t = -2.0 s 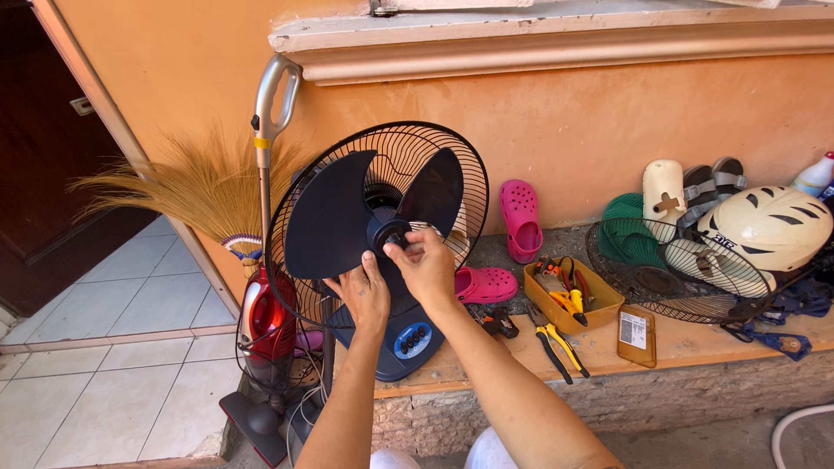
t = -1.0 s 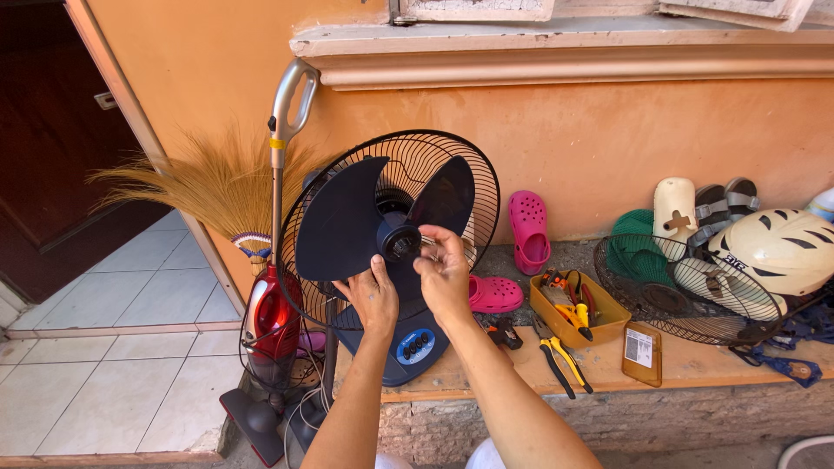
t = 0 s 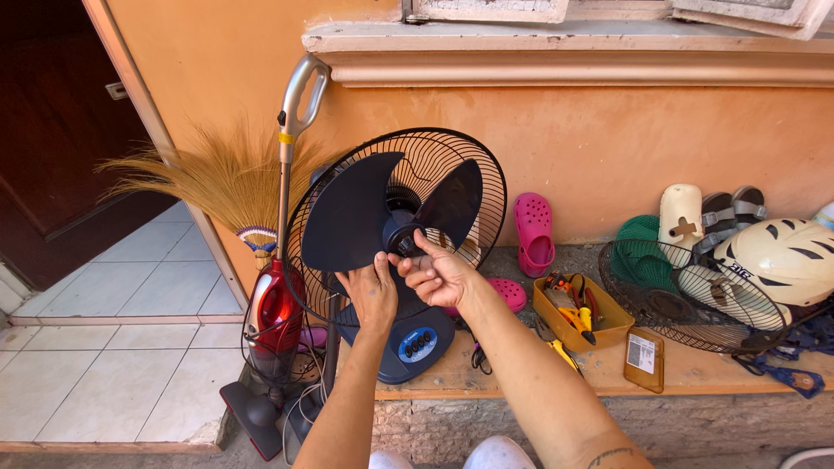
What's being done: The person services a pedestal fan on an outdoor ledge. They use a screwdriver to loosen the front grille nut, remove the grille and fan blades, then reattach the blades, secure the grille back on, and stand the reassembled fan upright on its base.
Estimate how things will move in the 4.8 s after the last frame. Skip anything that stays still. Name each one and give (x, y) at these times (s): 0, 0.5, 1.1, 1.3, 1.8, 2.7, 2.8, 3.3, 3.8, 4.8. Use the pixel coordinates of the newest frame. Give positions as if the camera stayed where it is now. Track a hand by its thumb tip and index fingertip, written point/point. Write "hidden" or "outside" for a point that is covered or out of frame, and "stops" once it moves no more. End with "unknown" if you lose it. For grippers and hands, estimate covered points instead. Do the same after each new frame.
black wire front fan grille: (689, 294) (689, 294) (689, 294) (689, 294) (689, 294) (689, 294) (689, 294) (689, 294) (641, 298) (393, 230)
left hand: (381, 254)/(380, 256) (387, 254)/(385, 254) (388, 250)/(383, 251) (386, 252)/(382, 253) (387, 249)/(384, 250) (417, 334)/(406, 320) (448, 334)/(441, 323) (514, 338)/(516, 329) (479, 281)/(493, 283) (244, 272)/(271, 278)
right hand: (418, 230)/(393, 255) (403, 241)/(416, 263) (406, 236)/(418, 263) (418, 226)/(406, 262) (413, 232)/(412, 256) (549, 329)/(533, 344) (609, 345)/(622, 343) (662, 344)/(669, 337) (824, 432)/(752, 391) (508, 231)/(499, 232)

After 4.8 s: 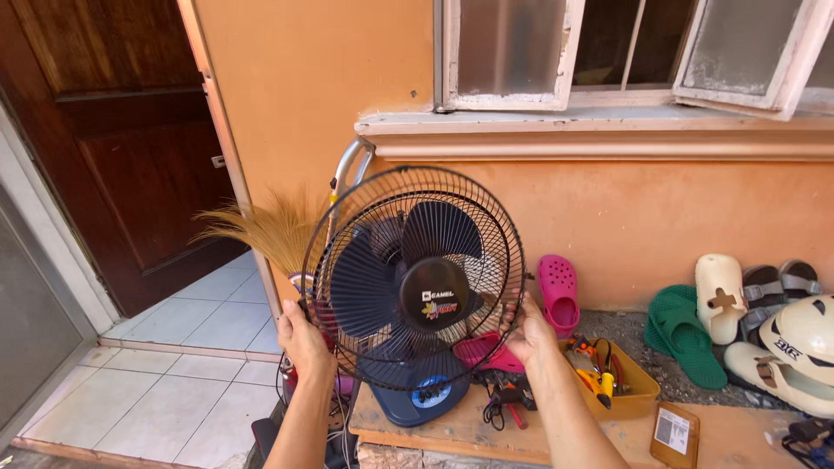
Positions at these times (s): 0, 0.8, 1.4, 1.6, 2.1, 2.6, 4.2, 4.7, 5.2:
left hand: (286, 303)/(306, 311) (300, 311)/(315, 315) (289, 312)/(300, 326) (284, 313)/(300, 318) (293, 307)/(304, 305) (298, 306)/(308, 306) (283, 302)/(290, 294) unknown
right hand: (523, 288)/(514, 288) (508, 295)/(500, 293) (528, 289)/(510, 285) (520, 281)/(501, 279) (522, 289)/(497, 283) (523, 282)/(506, 276) (525, 334)/(497, 339) (462, 360)/(401, 372) (472, 364)/(413, 364)

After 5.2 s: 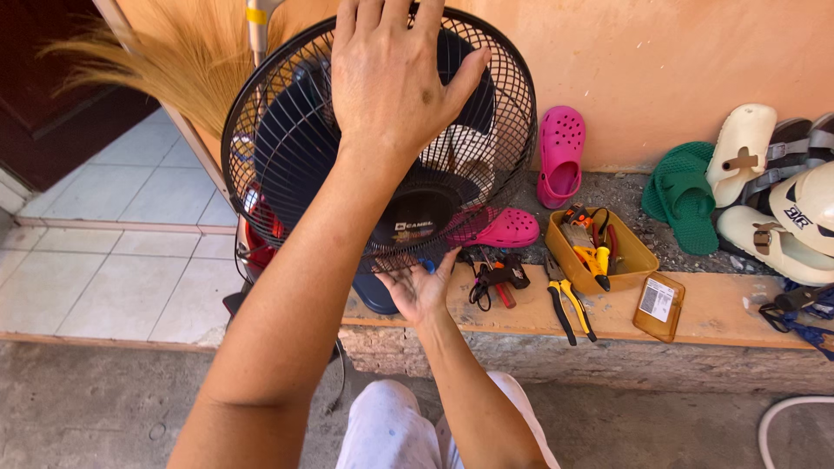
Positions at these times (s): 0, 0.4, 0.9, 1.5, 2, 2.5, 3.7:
light grey power cord: (341, 375) (341, 375) (341, 375) (341, 375) (341, 375) (214, 276) (256, 344)
left hand: (483, 47)/outside (472, 53)/outside (320, 120)/(272, 63) (326, 249)/(312, 234) (351, 221)/(353, 213) (357, 219)/(364, 210) (253, 413)/(249, 414)
right hand: (461, 246)/(391, 246) (455, 253)/(395, 249) (519, 252)/(475, 257) (483, 283)/(485, 270) (455, 321)/(455, 313) (433, 319)/(435, 294) (313, 340)/(320, 312)

